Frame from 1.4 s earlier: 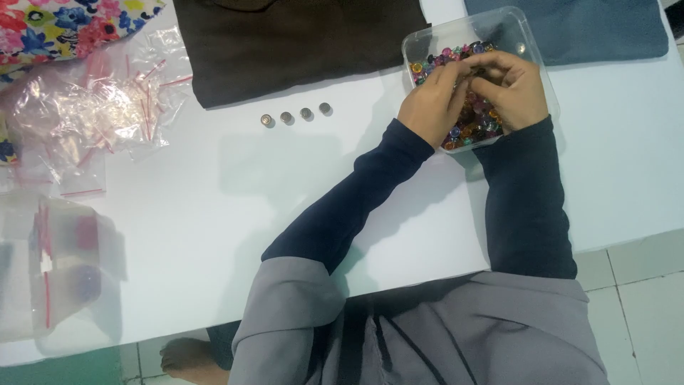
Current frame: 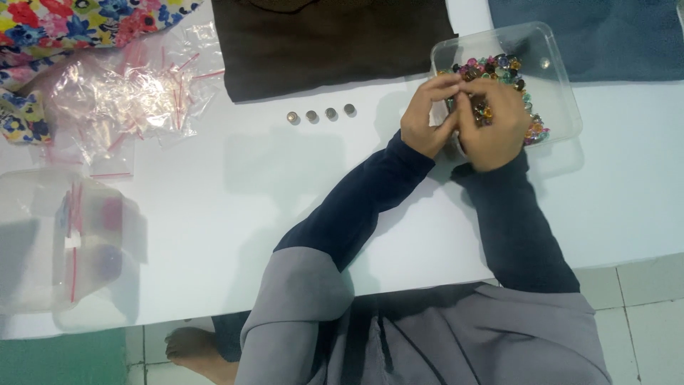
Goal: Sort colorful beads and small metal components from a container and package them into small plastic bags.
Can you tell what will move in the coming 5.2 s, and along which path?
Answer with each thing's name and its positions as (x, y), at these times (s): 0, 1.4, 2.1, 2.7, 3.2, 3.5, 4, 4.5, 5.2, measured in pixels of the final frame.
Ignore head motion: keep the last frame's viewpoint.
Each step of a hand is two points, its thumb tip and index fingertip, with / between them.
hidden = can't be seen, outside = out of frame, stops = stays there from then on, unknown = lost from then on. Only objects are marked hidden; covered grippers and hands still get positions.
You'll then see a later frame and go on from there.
left hand: (461, 103)/(456, 88) (271, 128)/(267, 109) (276, 129)/(270, 114) (271, 131)/(263, 112) (324, 160)/(328, 142) (398, 164)/(390, 129) (462, 119)/(479, 71) (464, 108)/(461, 115) (474, 100)/(480, 77)
right hand: (463, 91)/(462, 86) (291, 125)/(296, 111) (290, 125)/(297, 115) (293, 126)/(296, 101) (337, 152)/(335, 132) (385, 151)/(383, 146) (461, 101)/(471, 97) (473, 114)/(467, 92) (487, 83)/(478, 86)

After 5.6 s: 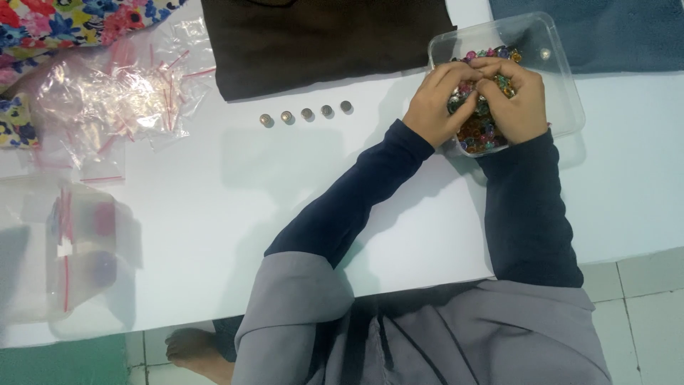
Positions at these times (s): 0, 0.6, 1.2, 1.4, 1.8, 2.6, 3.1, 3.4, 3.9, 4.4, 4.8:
round metal button: hidden hidden (354, 144) (350, 137) (346, 129) (347, 122) stops
left hand: (474, 92)/(477, 77) (438, 116)/(431, 100) (354, 150)/(352, 142) (352, 146)/(348, 135) (344, 133)/(345, 124) (345, 129)/(347, 117) (358, 141)/(359, 125) (420, 153)/(415, 129) (469, 126)/(470, 80) (458, 105)/(450, 112) (479, 88)/(472, 72)
right hand: (480, 81)/(473, 81) (428, 106)/(435, 102) (357, 144)/(355, 137) (354, 139)/(353, 136) (351, 127)/(349, 126) (352, 124)/(351, 121) (355, 145)/(354, 138) (427, 107)/(421, 103) (477, 85)/(465, 77) (486, 106)/(468, 100) (481, 69)/(479, 69)

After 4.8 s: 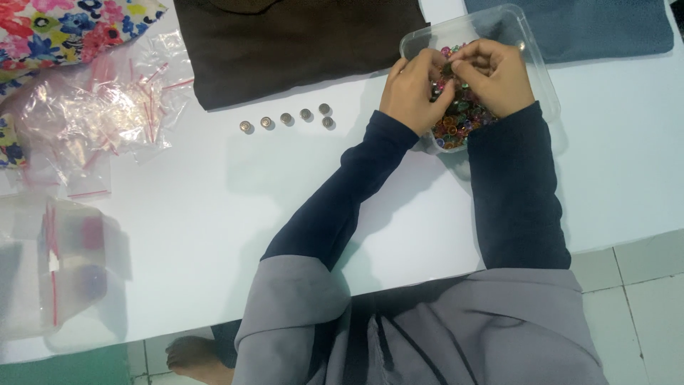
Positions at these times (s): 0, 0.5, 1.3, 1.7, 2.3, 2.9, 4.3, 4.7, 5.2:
round metal button: (448, 70) (432, 77) (329, 139) (309, 135) (308, 128) stops
left hand: (452, 82)/(444, 66) (430, 89)/(426, 79) (324, 141)/(323, 136) (305, 133)/(305, 130) (306, 133)/(306, 125) (304, 132)/(305, 127) (343, 158)/(337, 150) (380, 134)/(370, 115) (454, 130)/(445, 83)
right hand: (453, 63)/(451, 63) (433, 74)/(431, 75) (334, 136)/(334, 135) (313, 138)/(313, 133) (310, 131)/(315, 128) (311, 130)/(315, 127) (336, 140)/(343, 137) (393, 110)/(403, 99) (454, 80)/(441, 69)

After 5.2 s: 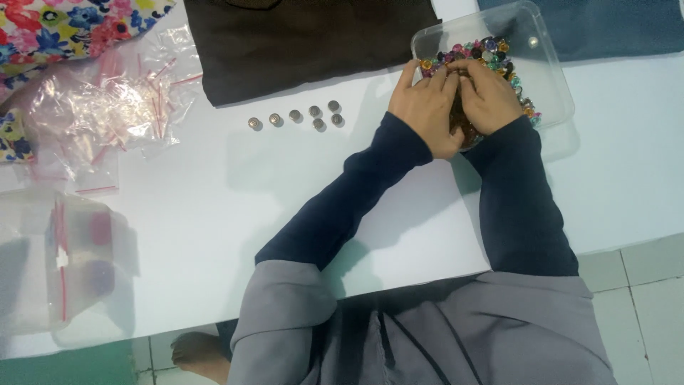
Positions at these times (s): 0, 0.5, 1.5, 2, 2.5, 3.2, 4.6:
round metal button: hidden hidden (504, 48) (505, 42) hidden hidden (292, 134)
left hand: (465, 128)/(456, 81) (466, 127)/(450, 83) (461, 87)/(466, 58) (467, 94)/(458, 38) (462, 85)/(468, 67) (438, 92)/(435, 83) (294, 136)/(295, 129)
right hand: (465, 77)/(452, 67) (475, 90)/(449, 77) (492, 50)/(483, 52) (493, 46)/(477, 45) (465, 77)/(450, 83) (436, 94)/(435, 77) (306, 153)/(299, 142)

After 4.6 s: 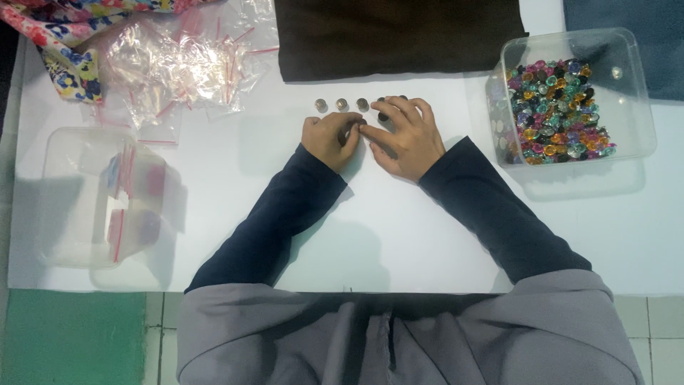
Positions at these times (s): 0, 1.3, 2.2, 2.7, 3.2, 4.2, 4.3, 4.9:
left hand: (358, 125)/(361, 119) (364, 128)/(357, 108) (384, 153)/(376, 152) (486, 163)/(491, 121) (534, 140)/(528, 107) (553, 112)/(529, 108) (553, 111)/(524, 113) (564, 96)/(563, 84)
right hand: (370, 144)/(365, 131) (371, 143)/(366, 120) (392, 152)/(394, 136) (517, 94)/(527, 77) (547, 89)/(544, 78) (557, 79)/(552, 103) (552, 78)/(548, 92) (595, 65)/(586, 72)

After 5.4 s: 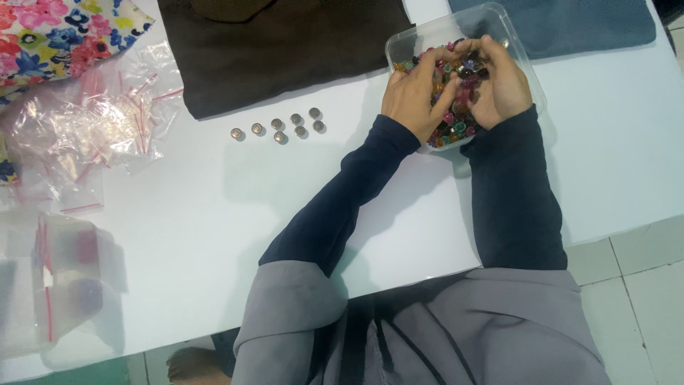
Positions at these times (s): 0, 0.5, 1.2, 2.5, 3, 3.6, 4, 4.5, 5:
round metal button: hidden hidden hidden (269, 155) (258, 148) (258, 142) stops
left hand: (456, 78)/(448, 60) (450, 80)/(447, 62) (438, 73)/(435, 75) (268, 156)/(267, 149) (258, 147)/(261, 140) (262, 146)/(262, 137) (261, 146)/(260, 137) (286, 164)/(275, 157) (385, 146)/(372, 116)
right hand: (485, 37)/(462, 47) (463, 57)/(448, 51) (443, 67)/(432, 52) (281, 168)/(278, 161) (265, 168)/(262, 157) (270, 166)/(261, 148) (269, 167)/(262, 146) (291, 162)/(281, 140) (371, 122)/(373, 112)

